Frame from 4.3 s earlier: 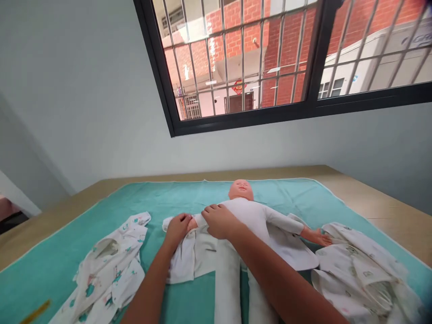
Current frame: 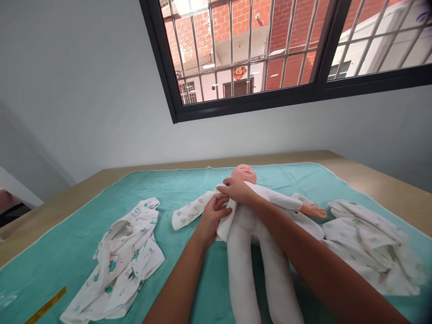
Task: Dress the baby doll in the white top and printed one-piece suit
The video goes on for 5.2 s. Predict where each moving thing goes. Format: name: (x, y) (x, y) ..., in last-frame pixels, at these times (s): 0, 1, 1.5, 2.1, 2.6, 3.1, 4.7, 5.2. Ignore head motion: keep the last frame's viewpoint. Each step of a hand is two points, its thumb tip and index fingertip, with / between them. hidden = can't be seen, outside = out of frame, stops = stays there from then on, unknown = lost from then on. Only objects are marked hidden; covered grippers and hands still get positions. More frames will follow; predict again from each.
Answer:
white baby top: (227, 212) (236, 204) (240, 202) (258, 197) (250, 200) (267, 216) (266, 206) (288, 217)
left hand: (234, 210)/(231, 197) (224, 205)/(221, 208) (257, 220)/(249, 230) (278, 206)/(270, 219) (294, 208)/(299, 204) (272, 183)/(270, 182) (250, 173)/(251, 174) unknown
right hand: (219, 189)/(227, 193) (245, 179)/(238, 178) (241, 181)/(234, 185) (261, 172)/(253, 171) (299, 197)/(300, 199) (267, 180)/(266, 193) (250, 192)/(255, 191) (252, 218)/(261, 219)

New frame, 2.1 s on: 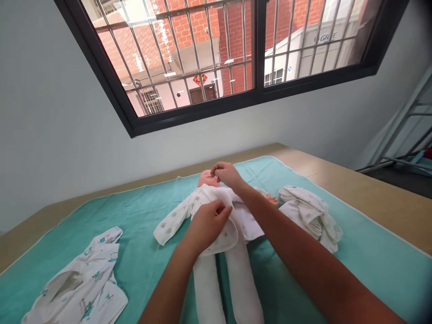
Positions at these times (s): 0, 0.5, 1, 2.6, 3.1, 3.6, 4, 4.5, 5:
baby doll: (217, 214) (216, 209) (209, 211) stops
white baby top: (213, 202) (222, 203) (242, 213) (235, 204) (250, 210) (236, 218) (214, 224) (207, 211) (212, 218)
white printed baby pants: (311, 216) (311, 216) (311, 216) (311, 216) (311, 216) (311, 216) (311, 216) (311, 216) (304, 225)
left hand: (230, 207)/(225, 221) (251, 202)/(254, 197) (229, 183)/(227, 182) (210, 177)/(212, 178) unknown
right hand: (218, 175)/(212, 175) (255, 190)/(256, 192) (227, 180)/(229, 193) (207, 198)/(212, 196) (208, 225)/(216, 225) (201, 209)/(206, 213) (195, 205)/(206, 208) (227, 195)/(224, 191) (317, 243)/(302, 226)

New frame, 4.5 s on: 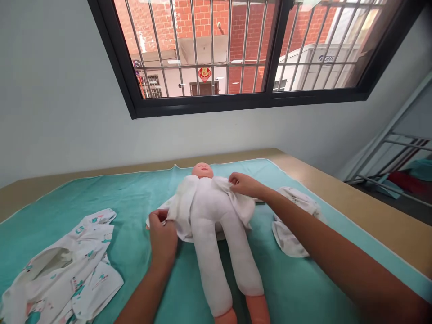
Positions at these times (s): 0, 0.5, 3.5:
white baby top: (226, 196) (251, 209) (251, 209)
white printed baby pants: (294, 227) (296, 223) (277, 323)
left hand: (169, 220)/(168, 212) (193, 222)/(199, 216) unknown
right hand: (233, 188)/(229, 184) (313, 238)/(299, 222) unknown

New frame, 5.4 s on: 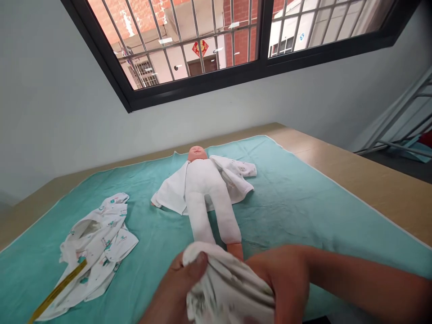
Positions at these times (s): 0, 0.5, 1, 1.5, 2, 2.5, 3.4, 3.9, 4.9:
white printed baby pants: (228, 290) (225, 280) (237, 268) (240, 275) (245, 282) (230, 270) (220, 269) (217, 259) (208, 252)
left hand: (209, 251)/(223, 251) (212, 240)/(228, 234) (226, 251)/(235, 244) (255, 295)/(248, 264) (234, 276)/(244, 249) (222, 231)/(223, 215) (215, 220)/(220, 226) (196, 216)/(202, 232) (195, 217)/(194, 221)
right hand: outside/(252, 323) (261, 316)/(238, 309) (248, 247)/(231, 259) (243, 291)/(231, 277) (253, 256)/(241, 236) (244, 240)/(241, 235) (225, 247)/(220, 226) (228, 214)/(221, 215) (201, 213)/(198, 212)

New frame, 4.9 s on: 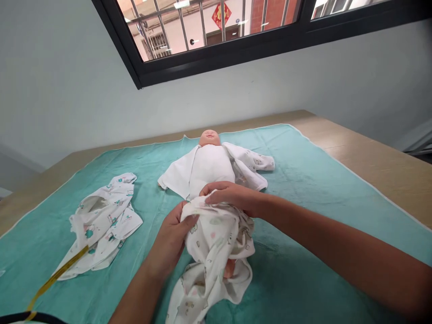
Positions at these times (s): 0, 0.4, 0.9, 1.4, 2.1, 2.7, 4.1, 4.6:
white printed baby pants: (213, 252) (204, 254) (206, 253) (204, 255) (206, 249) (206, 240) (210, 241) (205, 245)
left hand: (200, 211)/(199, 213) (195, 192)/(190, 210) (213, 217)/(208, 219) (193, 186)/(194, 194) (191, 184)/(194, 191) (191, 191)/(196, 190) (208, 221)/(205, 205) (190, 211)/(198, 203)
right hand: (208, 207)/(204, 204) (218, 229)/(213, 224) (199, 206)/(203, 205) (196, 237)/(192, 224) (197, 210)/(196, 218) (192, 236)/(186, 216) (195, 205)/(192, 203) (196, 242)/(190, 229)

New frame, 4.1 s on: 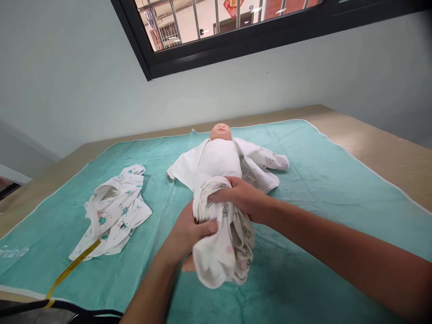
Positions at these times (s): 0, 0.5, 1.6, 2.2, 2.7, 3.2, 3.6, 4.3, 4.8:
white printed baby pants: (223, 236) (218, 239) (219, 264) (218, 269) (219, 266) (221, 261) (223, 258) (226, 241) (227, 238)
left hand: (222, 216)/(217, 199) (203, 204)/(209, 196) (188, 275)/(190, 267) (190, 270)/(178, 255) (184, 239)/(188, 224) (183, 225)/(192, 218) (183, 231)/(188, 219) (191, 206)/(188, 198) (204, 214)/(193, 196)
right hand: (208, 198)/(204, 196) (208, 236)/(202, 222) (211, 237)/(194, 234) (197, 260)/(194, 239) (211, 263)/(198, 244) (207, 234)/(203, 238) (205, 226)/(200, 229) (208, 208)/(203, 206) (216, 208)/(196, 201)

